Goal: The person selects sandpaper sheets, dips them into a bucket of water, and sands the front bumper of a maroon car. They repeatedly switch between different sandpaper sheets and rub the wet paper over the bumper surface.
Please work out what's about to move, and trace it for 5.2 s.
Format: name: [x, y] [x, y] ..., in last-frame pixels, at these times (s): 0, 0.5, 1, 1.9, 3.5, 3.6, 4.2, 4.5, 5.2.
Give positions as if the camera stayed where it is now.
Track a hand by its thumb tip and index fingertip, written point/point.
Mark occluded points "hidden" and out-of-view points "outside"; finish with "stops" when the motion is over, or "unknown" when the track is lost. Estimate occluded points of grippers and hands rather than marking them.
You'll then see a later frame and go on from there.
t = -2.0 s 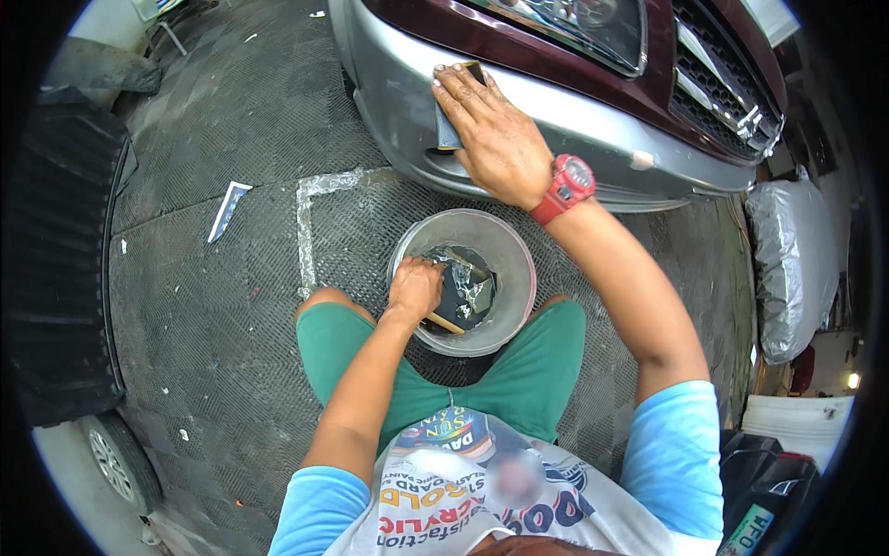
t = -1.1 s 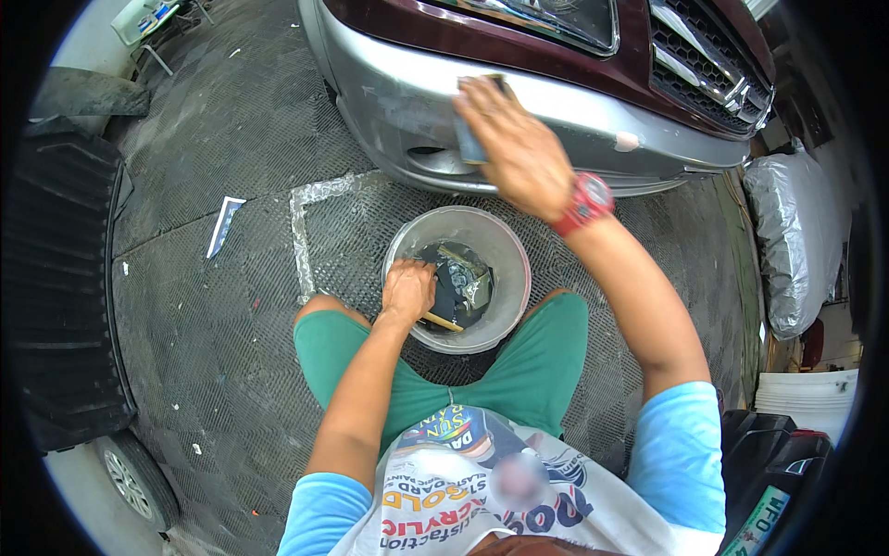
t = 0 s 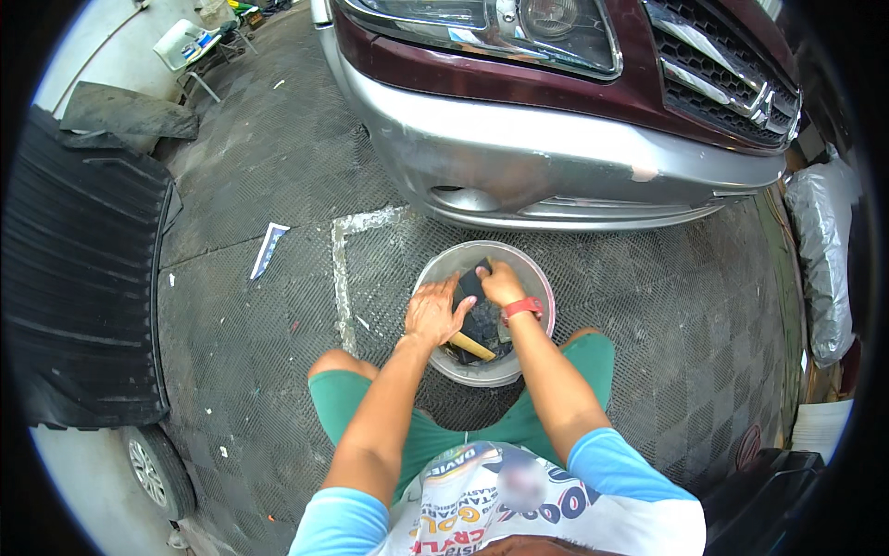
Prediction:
folded dark gray sandpaper sheet: [472, 284] [436, 223] [513, 156] [505, 156] [470, 146] [464, 146] [451, 142] [432, 138] [488, 149]
black sanding block: [475, 281] [435, 223] [510, 143] [494, 136] hidden hidden hidden hidden hidden
left hand: [473, 298]/[455, 275] [449, 211]/[442, 190] [527, 191]/[543, 145] [500, 179]/[516, 137] [446, 154]/[475, 104] [435, 153]/[469, 103] [432, 157]/[459, 105] [419, 156]/[443, 103] [449, 148]/[476, 103]
right hand: [478, 267]/[484, 259] [696, 164]/[711, 154] [697, 99]/[733, 110] unknown

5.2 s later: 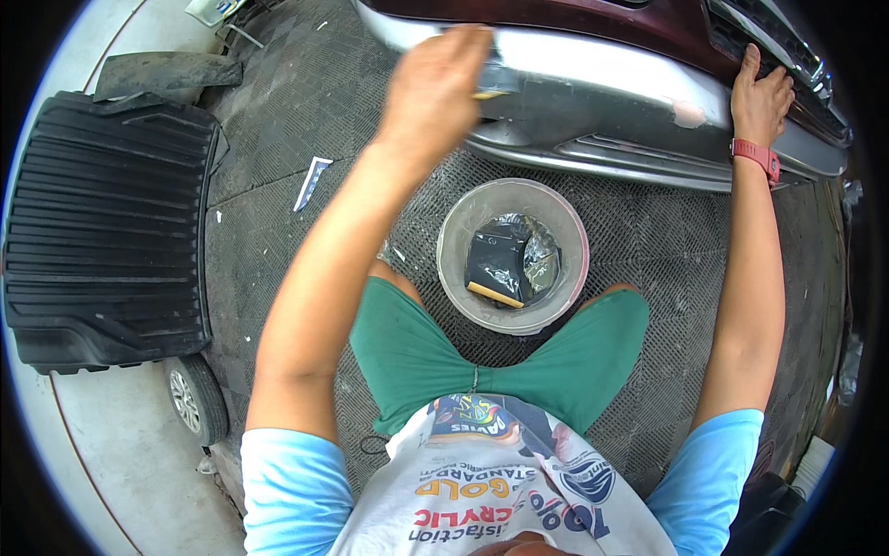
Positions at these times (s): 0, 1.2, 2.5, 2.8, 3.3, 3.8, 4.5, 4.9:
folded dark gray sandpaper sheet: [490, 75] [569, 109] [501, 230] [527, 274] [523, 239] [521, 268] [562, 85] [562, 89]
curled yellow-backed sandpaper sheet: [496, 267] [496, 267] [496, 267] [496, 267] [492, 281] [473, 258] stops
black sanding block: hidden [556, 69] [501, 230] hidden hidden hidden hidden hidden
left hand: [447, 75]/[472, 26] [516, 116]/[568, 72] [502, 268]/[485, 231] [501, 271]/[499, 254] [498, 275]/[493, 260] [505, 270]/[505, 262] [503, 264]/[497, 260] [502, 268]/[496, 264]
right hand: [744, 40]/[782, 61] [740, 41]/[781, 59] [507, 229]/[517, 225] [528, 256]/[526, 260] [529, 237]/[542, 210] [512, 276]/[520, 260] [586, 92]/[529, 59] [593, 96]/[532, 57]

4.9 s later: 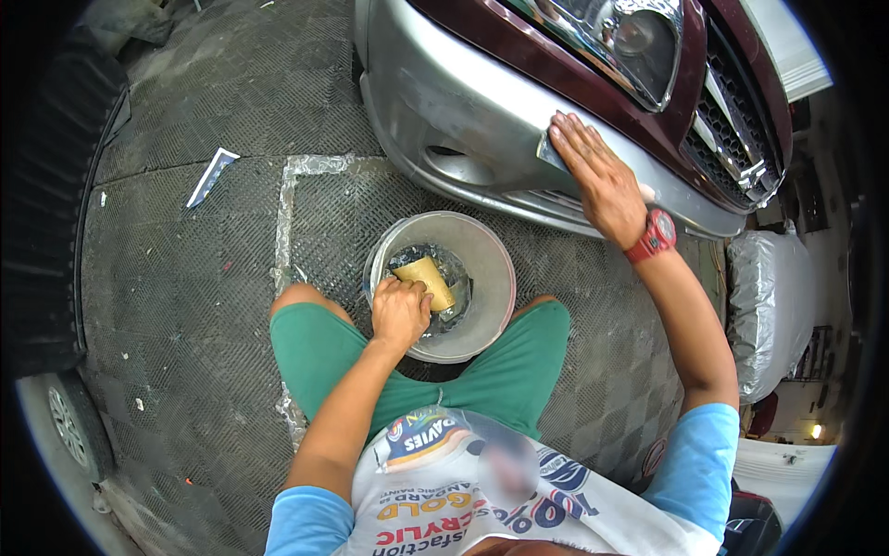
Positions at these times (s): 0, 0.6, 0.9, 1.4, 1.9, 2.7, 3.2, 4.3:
folded dark gray sandpaper sheet: [556, 150] [548, 150] [491, 122] [522, 126] [464, 97] [443, 89] [477, 114] [496, 105]
right hand: [577, 162]/[542, 116] [565, 164]/[529, 129] [531, 141]/[487, 100] [547, 144]/[511, 99] [507, 126]/[471, 82] [496, 126]/[457, 77] [519, 145]/[486, 100] [519, 137]/[478, 97]

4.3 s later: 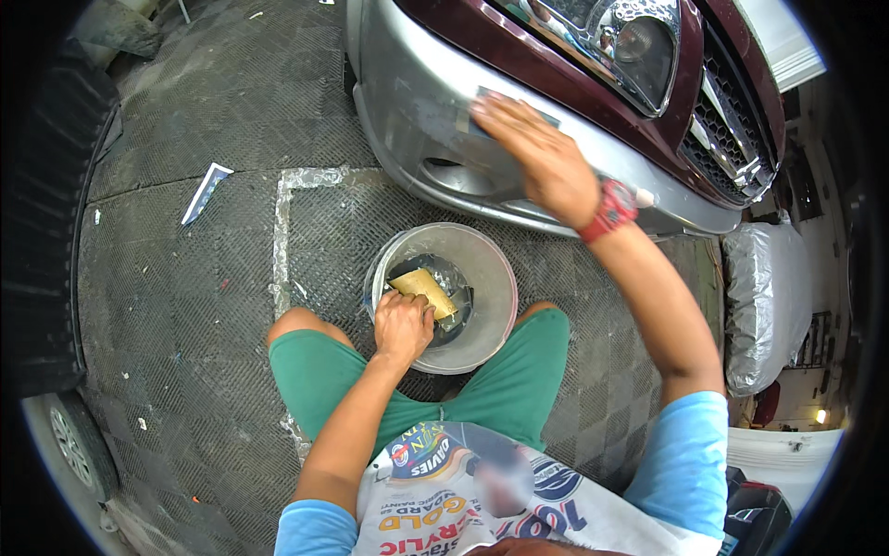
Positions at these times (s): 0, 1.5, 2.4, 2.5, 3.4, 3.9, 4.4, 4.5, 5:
folded dark gray sandpaper sheet: [489, 114] [521, 137] [451, 97] [458, 106] [500, 74] [438, 117] [501, 140] [477, 125] [428, 96]
right hand: [513, 146]/[470, 106] [541, 162]/[504, 121] [491, 135]/[456, 90] [503, 142]/[467, 97] [526, 110]/[484, 66] [488, 145]/[451, 104] [524, 157]/[491, 114] [512, 146]/[478, 103] [463, 135]/[430, 94]

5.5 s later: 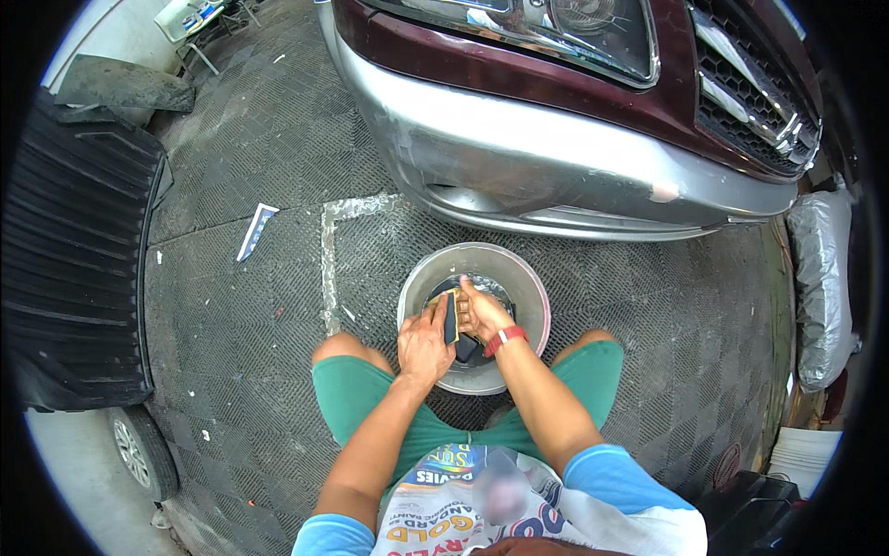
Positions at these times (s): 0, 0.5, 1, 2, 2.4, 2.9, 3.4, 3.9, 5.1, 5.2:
folded dark gray sandpaper sheet: [447, 314] [456, 324] [447, 293] [395, 119] [532, 150] [414, 117] [432, 119] [421, 125] [476, 136] [512, 150]
left hand: [452, 343]/[440, 296] [436, 347]/[445, 298] [490, 262]/[496, 246] [402, 121]/[395, 87] [491, 148]/[508, 126] [389, 133]/[421, 96] [432, 128]/[459, 102] [400, 141]/[429, 96] [447, 144]/[475, 105] [463, 145]/[494, 107]
right hand: [455, 280]/[440, 300] [479, 295]/[467, 295] [436, 245]/[461, 250] [621, 135]/[617, 84] [624, 133]/[622, 86] unknown

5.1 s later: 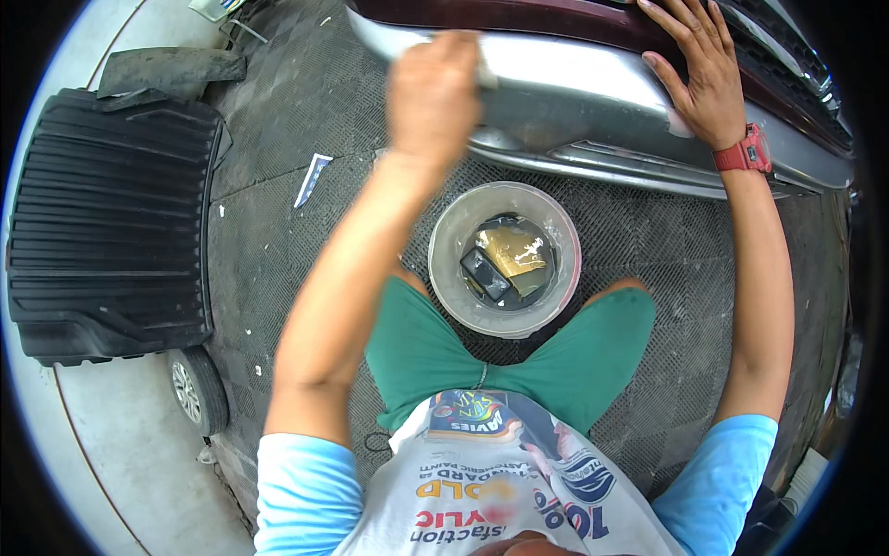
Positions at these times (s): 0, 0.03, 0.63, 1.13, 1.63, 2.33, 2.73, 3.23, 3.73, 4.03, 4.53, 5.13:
folded dark gray sandpaper sheet: [481, 67] [519, 78] [430, 63] [539, 71] [443, 62] [439, 63] [442, 66] [473, 66] [410, 57] [412, 53] [455, 61] [434, 63]
left hand: [452, 77]/[475, 37] [469, 76]/[495, 37] [419, 73]/[446, 34] [487, 81]/[521, 43] [438, 72]/[465, 39] [436, 75]/[464, 35] [440, 78]/[469, 37] [435, 77]/[460, 32] [395, 70]/[420, 25] [401, 70]/[425, 28] [423, 73]/[444, 30] [429, 70]/[452, 31]

